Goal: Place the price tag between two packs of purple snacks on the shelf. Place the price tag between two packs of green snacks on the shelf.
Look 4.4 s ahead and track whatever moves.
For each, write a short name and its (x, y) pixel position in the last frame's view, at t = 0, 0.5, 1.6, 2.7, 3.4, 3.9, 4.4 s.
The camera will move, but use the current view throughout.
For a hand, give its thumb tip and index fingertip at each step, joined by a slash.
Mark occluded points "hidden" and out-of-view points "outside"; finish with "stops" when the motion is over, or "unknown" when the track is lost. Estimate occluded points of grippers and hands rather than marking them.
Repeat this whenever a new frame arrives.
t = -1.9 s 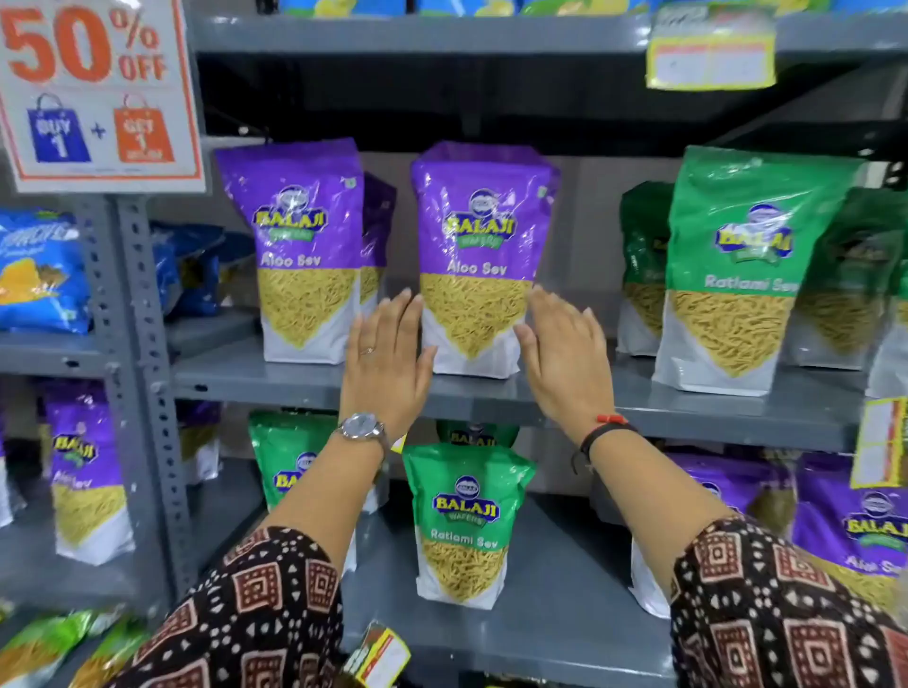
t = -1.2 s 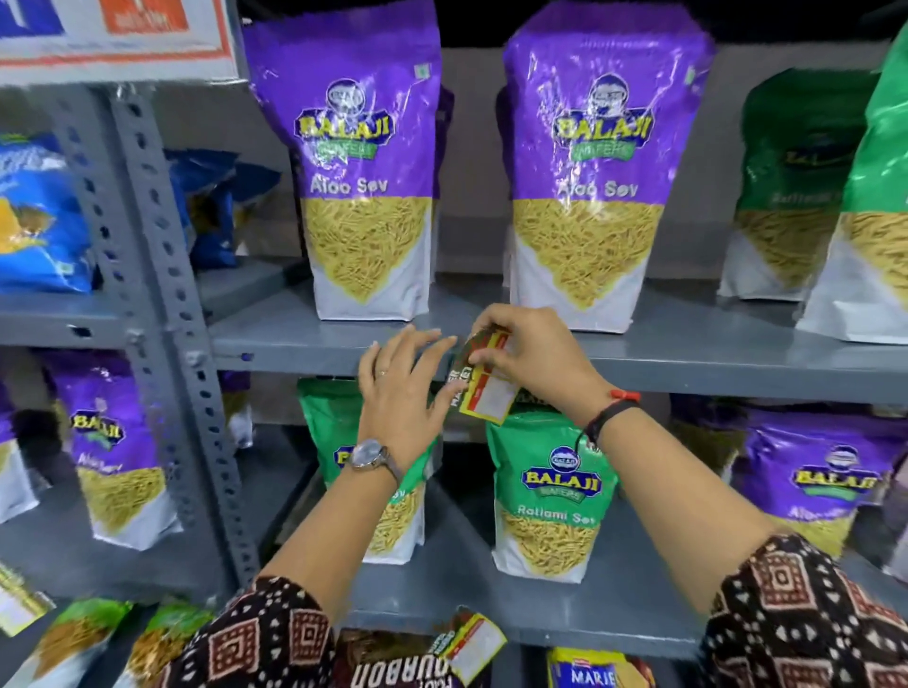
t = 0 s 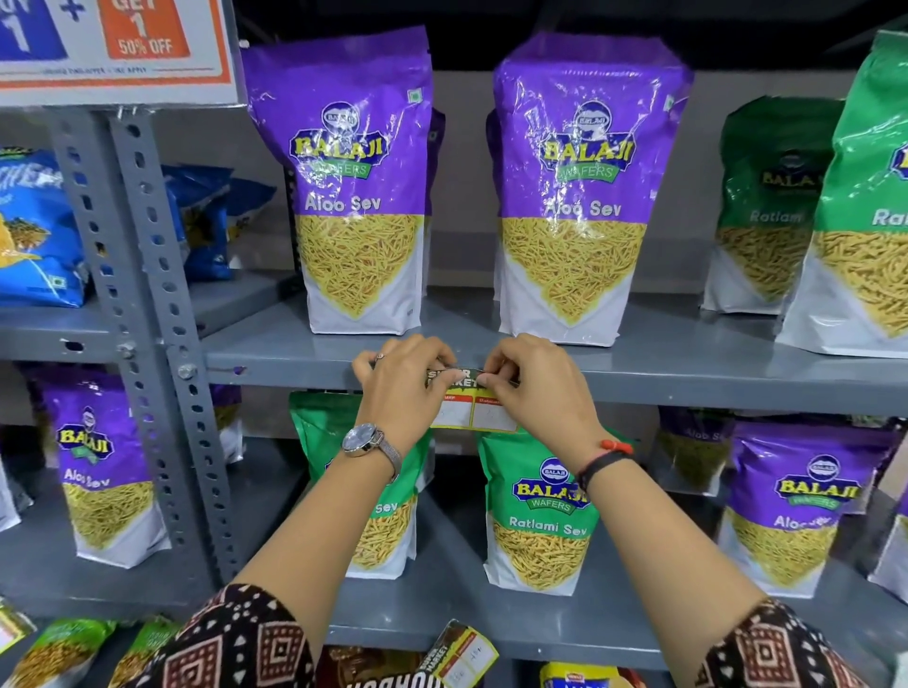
yellow supermarket price tag: (470, 400) (471, 400) (489, 446) stops
left hand: (458, 370)/(453, 372) (460, 367)/(450, 364) (425, 677)/(425, 644) (443, 636)/(444, 642) (440, 650)/(435, 644) (435, 655)/(437, 617) (530, 612)/(520, 586)
right hand: (479, 374)/(487, 374) (473, 368)/(480, 360) (458, 646)/(447, 623) (472, 644)/(475, 644) (464, 644)/(472, 627) (461, 639)/(470, 617) (602, 629)/(596, 605)

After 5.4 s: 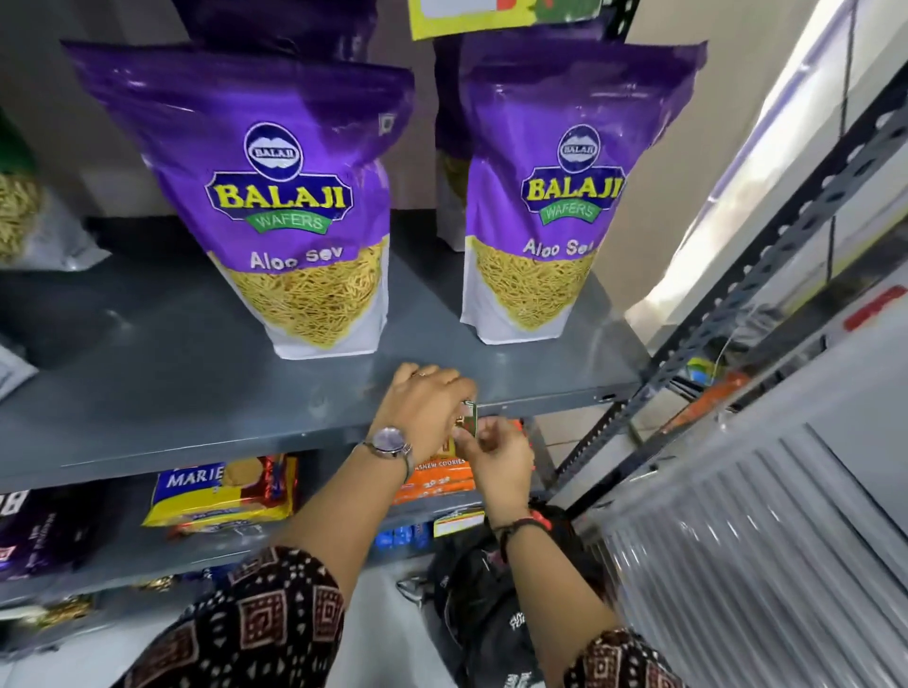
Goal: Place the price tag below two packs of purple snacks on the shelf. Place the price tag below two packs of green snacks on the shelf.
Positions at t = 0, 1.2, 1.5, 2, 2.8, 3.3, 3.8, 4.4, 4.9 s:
yellow supermarket price tag: (461, 430) (444, 429) (443, 431) (440, 435) (474, 440) stops
yellow supermarket price tag: (504, 14) (504, 14) (504, 14) (504, 14) (495, 36) (513, 66) (484, 80) (483, 74) (479, 73)
left hand: (446, 421)/(456, 410) (419, 426)/(419, 431) (422, 419)/(419, 415) (421, 422)/(424, 410) outside outside outside outside outside
right hand: (455, 433)/(468, 439) (461, 419)/(472, 420) (462, 416)/(478, 378) (452, 410)/(473, 379) outside outside outside outside outside

